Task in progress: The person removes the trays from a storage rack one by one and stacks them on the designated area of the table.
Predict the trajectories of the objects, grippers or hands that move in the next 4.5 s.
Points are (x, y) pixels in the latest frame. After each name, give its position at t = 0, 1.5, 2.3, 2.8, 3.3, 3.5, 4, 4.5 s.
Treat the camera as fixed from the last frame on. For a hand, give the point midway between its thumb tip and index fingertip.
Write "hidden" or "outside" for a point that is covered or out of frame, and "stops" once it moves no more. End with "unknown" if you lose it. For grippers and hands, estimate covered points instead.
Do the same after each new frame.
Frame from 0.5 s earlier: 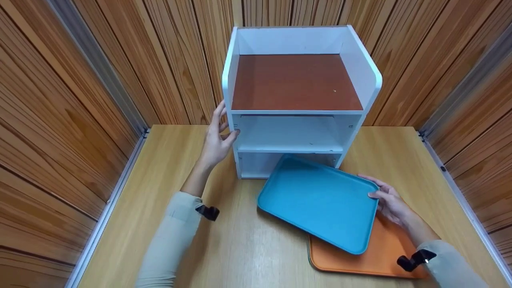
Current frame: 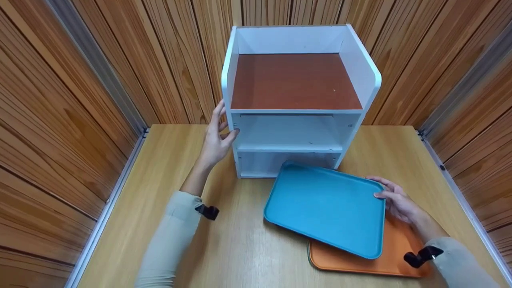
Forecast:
blue plastic tray: (326, 208) (353, 223) (361, 228) (362, 229) (368, 231) stops
right hand: (376, 186) (391, 191) (396, 196) (394, 196) (399, 196) stops

